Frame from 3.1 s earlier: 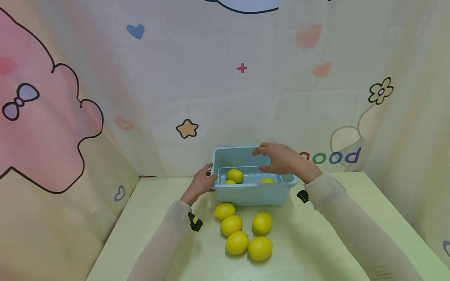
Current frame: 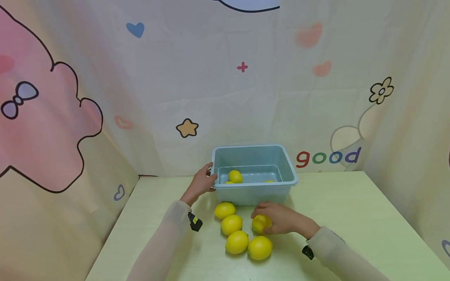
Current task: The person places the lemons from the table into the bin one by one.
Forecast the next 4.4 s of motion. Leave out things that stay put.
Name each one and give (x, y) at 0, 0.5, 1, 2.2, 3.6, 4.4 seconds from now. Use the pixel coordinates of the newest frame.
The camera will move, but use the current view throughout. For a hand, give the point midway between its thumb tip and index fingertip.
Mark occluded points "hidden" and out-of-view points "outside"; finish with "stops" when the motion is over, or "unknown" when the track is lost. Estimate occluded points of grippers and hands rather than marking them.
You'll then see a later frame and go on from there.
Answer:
yellow lemon: (262, 223) (260, 223) (259, 225) (263, 217) (265, 185) (265, 160)
right hand: (258, 219) (255, 220) (256, 222) (258, 215) (257, 186) (258, 162)

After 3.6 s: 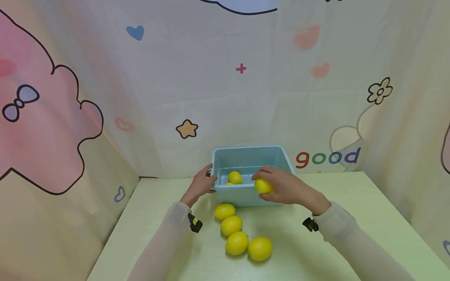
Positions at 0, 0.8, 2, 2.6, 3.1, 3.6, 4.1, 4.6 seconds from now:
yellow lemon: (264, 186) (264, 160) (262, 147) (261, 152) (259, 159) (248, 177) stops
right hand: (256, 186) (257, 163) (257, 152) (257, 156) (255, 161) (256, 160) (257, 160) (261, 161)

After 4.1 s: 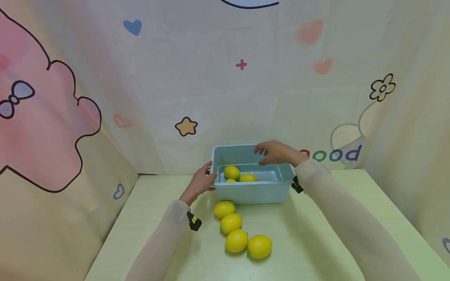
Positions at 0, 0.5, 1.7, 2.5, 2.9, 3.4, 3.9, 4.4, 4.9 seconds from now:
right hand: (257, 158) (261, 159) (271, 177) (289, 165) stops

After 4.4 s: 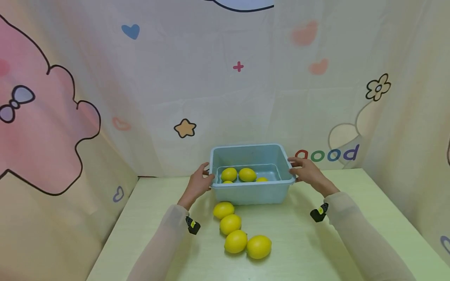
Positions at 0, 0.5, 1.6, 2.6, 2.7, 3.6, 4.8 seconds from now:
yellow lemon: (259, 247) (259, 247) (259, 247) (259, 247) (259, 247) (262, 249) (261, 259)
left hand: (214, 166) (215, 172) (239, 199) (270, 241) (271, 243) (270, 250) (269, 258)

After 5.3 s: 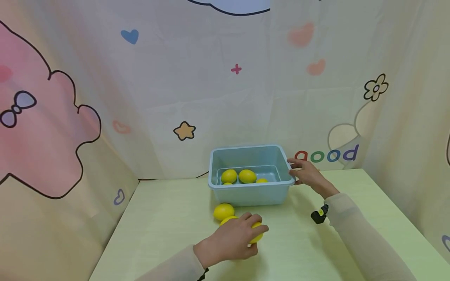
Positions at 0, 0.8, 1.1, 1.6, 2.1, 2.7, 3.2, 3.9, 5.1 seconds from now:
yellow lemon: (254, 232) (243, 198) (244, 192) (250, 179) (249, 166) (246, 163) (247, 169) hidden hidden
left hand: (262, 231) (251, 198) (252, 192) (257, 178) (256, 166) (252, 164) (254, 169) (263, 166) (263, 168)

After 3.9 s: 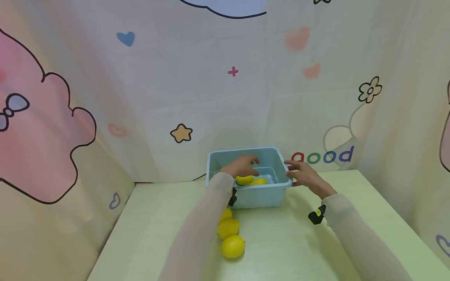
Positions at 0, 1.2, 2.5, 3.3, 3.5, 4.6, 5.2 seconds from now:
yellow lemon: (233, 247) (233, 247) (233, 247) (233, 247) (233, 247) (234, 250) (231, 258)
left hand: (260, 168) (260, 169) (256, 194) (252, 220) (250, 227) (240, 245) (239, 255)

